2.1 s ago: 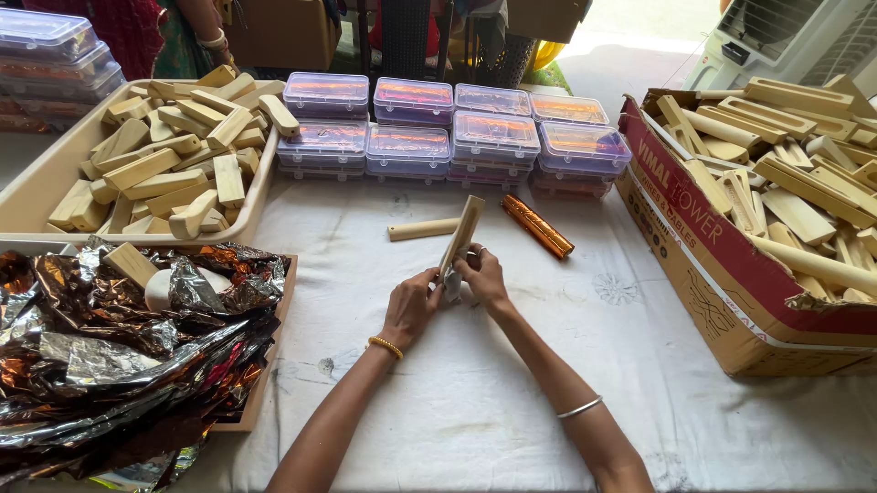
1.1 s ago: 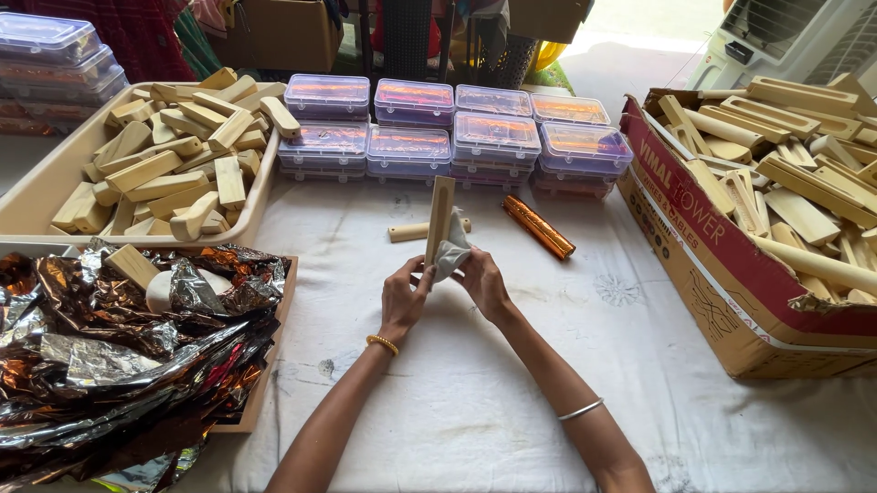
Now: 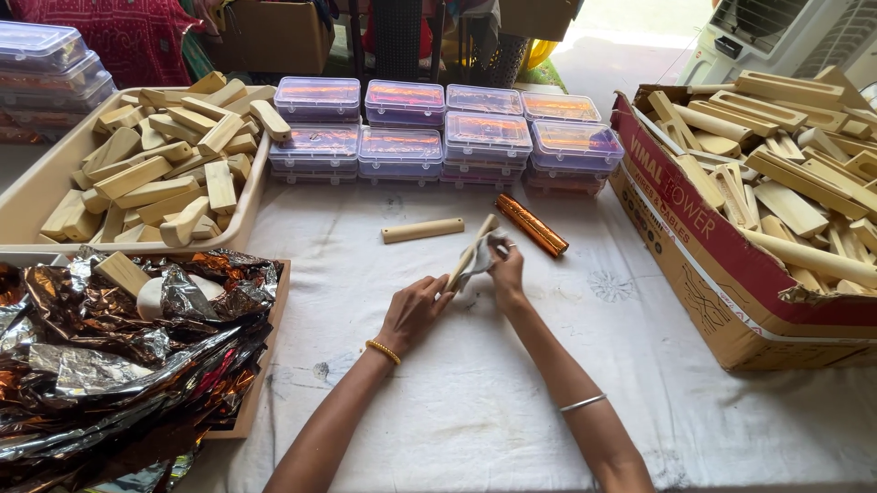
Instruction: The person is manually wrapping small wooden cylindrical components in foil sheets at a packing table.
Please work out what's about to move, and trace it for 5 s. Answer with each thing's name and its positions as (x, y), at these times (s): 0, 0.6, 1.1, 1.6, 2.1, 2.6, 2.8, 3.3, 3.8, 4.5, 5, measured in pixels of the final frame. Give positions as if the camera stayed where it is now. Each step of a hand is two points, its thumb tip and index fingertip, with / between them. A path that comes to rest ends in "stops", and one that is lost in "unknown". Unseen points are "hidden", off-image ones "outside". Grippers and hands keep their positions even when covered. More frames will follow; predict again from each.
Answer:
small grey cloth: (478, 259) (494, 252) (463, 269) (469, 268) (500, 256) (464, 271) (485, 262) (478, 263) (452, 271) (477, 264) (441, 287)
left hand: (451, 295)/(447, 279) (455, 297)/(452, 282) (446, 291)/(441, 270) (441, 285)/(441, 268) (448, 291)/(451, 275) (440, 285)/(442, 267) (439, 281)/(443, 264) (433, 278)/(439, 263) (424, 277)/(433, 256) (432, 279)/(441, 265) (422, 283)/(432, 263)
right hand: (491, 244)/(494, 236) (505, 237)/(502, 233) (462, 265)/(465, 250) (473, 259)/(476, 253) (509, 243)/(505, 245) (465, 262)/(469, 251) (496, 250)/(491, 248) (483, 253)/(480, 251) (456, 264)/(464, 254) (499, 248)/(490, 247) (451, 269)/(455, 263)

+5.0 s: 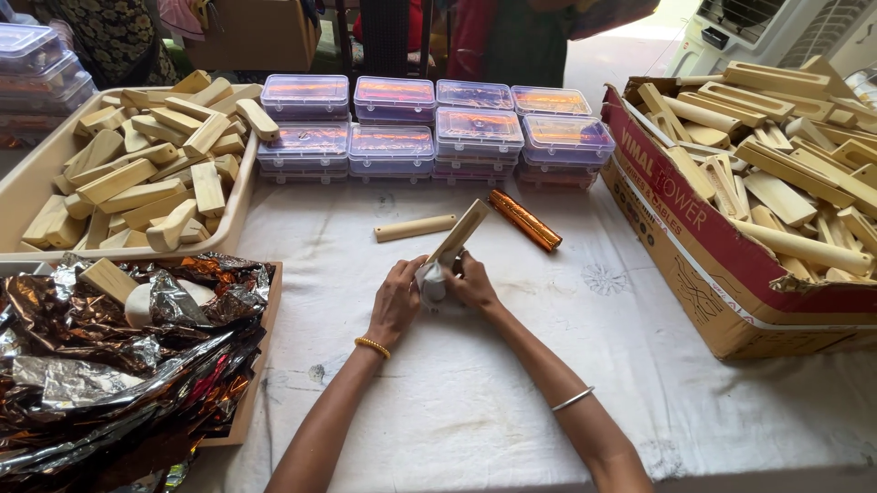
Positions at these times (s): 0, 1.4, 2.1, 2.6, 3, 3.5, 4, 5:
grooved wooden half-round piece: (456, 237) (440, 269) stops
small grey cloth: (434, 281) (457, 256) (488, 255) (475, 261) (484, 267) (499, 270) (499, 270) (472, 255)
right hand: (444, 262)/(447, 256) (446, 264)/(453, 258) (432, 275)/(460, 276) (446, 267)/(457, 267) (420, 286)/(442, 279) (424, 279)/(449, 283) (427, 274)/(435, 275) (432, 273)/(440, 268)

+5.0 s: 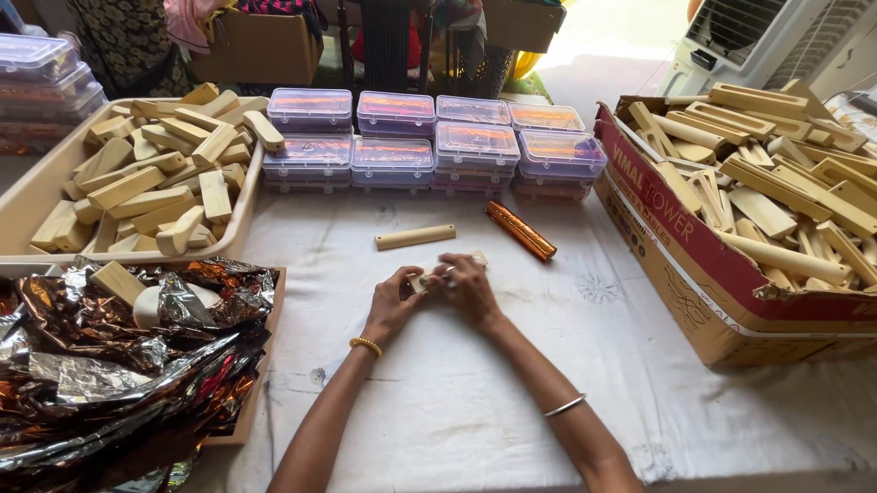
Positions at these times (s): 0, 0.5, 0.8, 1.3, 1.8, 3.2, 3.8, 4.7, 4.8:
small grey cloth: (469, 263) (476, 272) (448, 279) (453, 277) (441, 282) (461, 277) (442, 278) (477, 268) (488, 257)
right hand: (429, 281)/(437, 276) (418, 287)/(431, 280) (449, 265)/(462, 265) (458, 258)/(471, 257) (442, 273)/(456, 267) (456, 263)/(469, 264) (433, 279)/(455, 275) (472, 263)/(480, 258) (488, 250)/(493, 241)

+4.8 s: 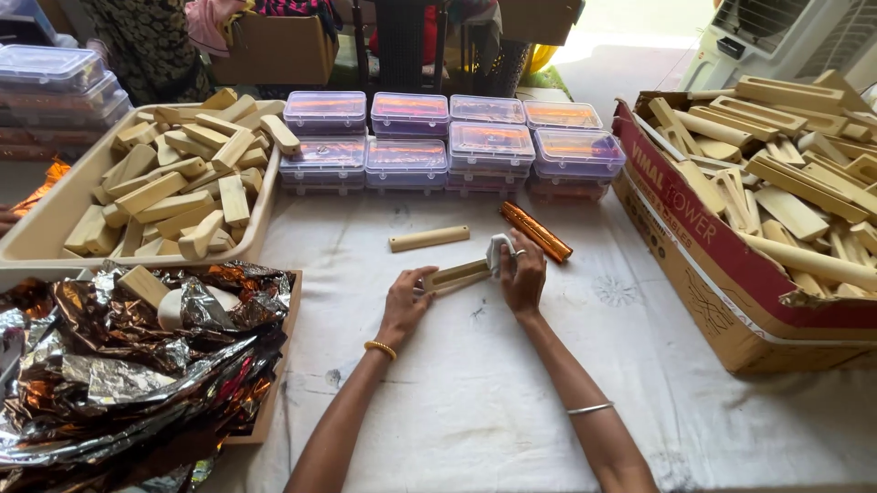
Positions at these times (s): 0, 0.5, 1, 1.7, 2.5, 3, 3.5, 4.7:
grooved wooden half-round piece: (462, 274) (470, 271) (460, 271) (465, 272) (466, 274) (470, 291) (460, 293) (463, 268)
small grey cloth: (500, 255) (431, 278) (489, 260) (446, 280) (447, 283) (491, 275) (476, 288) (488, 269)
left hand: (434, 295)/(438, 269) (430, 290)/(424, 256) (436, 288)/(427, 266) (439, 293)/(431, 268) (437, 293)/(428, 268) (446, 298)/(446, 294) (432, 298)/(437, 280) (443, 280)/(445, 260)
right hand: (501, 247)/(506, 238) (436, 286)/(430, 262) (490, 264)/(485, 257) (458, 278)/(440, 265) (452, 283)/(442, 266) (478, 278)/(476, 280) (465, 278)/(465, 274) (493, 251)/(500, 242)

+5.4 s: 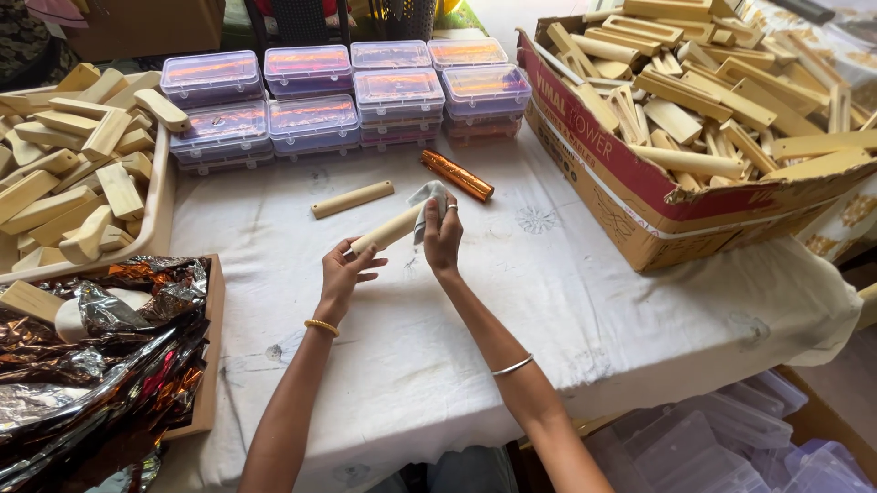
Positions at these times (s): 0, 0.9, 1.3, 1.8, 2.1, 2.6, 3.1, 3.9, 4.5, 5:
grooved wooden half-round piece: (392, 229) (411, 226) (370, 206) (401, 230) (399, 226) (399, 227) (397, 225) (385, 226) (383, 217) (390, 220)
small grey cloth: (429, 205) (443, 206) (370, 228) (425, 221) (390, 252) (416, 227) (410, 228) (393, 241) (385, 235) (395, 243)
left hand: (372, 247)/(370, 239) (388, 260)/(390, 247) (366, 247)/(348, 225) (376, 267)/(374, 242) (371, 259)/(367, 238) (379, 263)/(375, 240) (374, 259)/(372, 240) (369, 266)/(360, 246) (373, 262)/(367, 236) (371, 264)/(366, 243)
right hand: (433, 199)/(437, 188) (443, 205)/(458, 189) (388, 222)/(390, 210) (426, 210)/(416, 202) (379, 243)/(385, 229) (413, 217)/(409, 214) (408, 220)/(406, 210) (382, 233)/(392, 219) (377, 238)/(382, 217) (387, 237)/(394, 218)

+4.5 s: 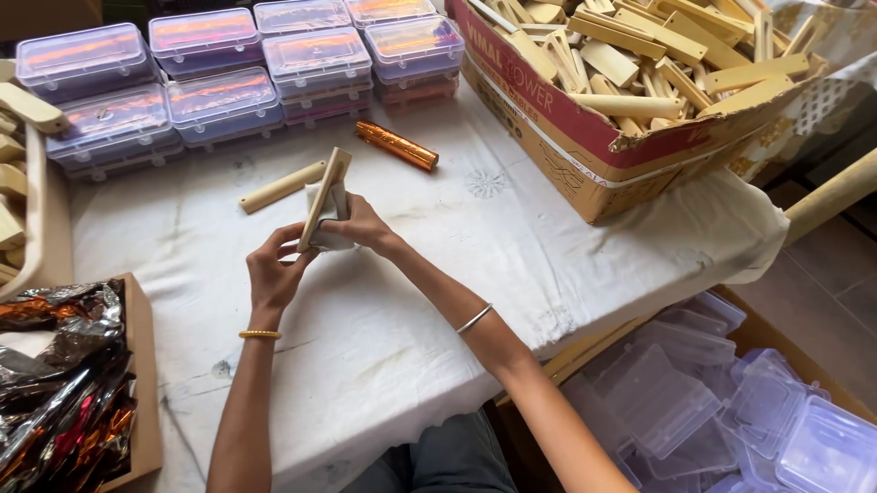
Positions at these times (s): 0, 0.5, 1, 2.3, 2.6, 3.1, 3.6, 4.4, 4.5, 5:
grooved wooden half-round piece: (323, 200) (332, 202) (339, 199) (314, 225) (308, 227) (300, 228) (311, 213) (329, 215) (320, 217) (311, 204)
small grey cloth: (330, 219) (342, 225) (348, 220) (310, 228) (338, 215) (316, 222) (347, 173) (351, 182) (341, 182) (319, 222)
left hand: (320, 250)/(308, 223) (318, 252)/(309, 231) (321, 252)/(315, 230) (293, 226)/(287, 203) (283, 228)/(270, 217) (285, 232)/(275, 229) (290, 223)/(289, 222) (308, 231)/(304, 227) (303, 231)/(304, 230) (304, 234)/(291, 222)
right hand: (322, 224)/(324, 200) (332, 221)/(337, 199) (341, 210)/(347, 194) (317, 237)/(306, 209) (350, 224)/(340, 207) (325, 221)/(316, 206) (350, 188)/(346, 171) (354, 181)/(347, 178) (343, 184)/(340, 167) (310, 221)/(300, 224)

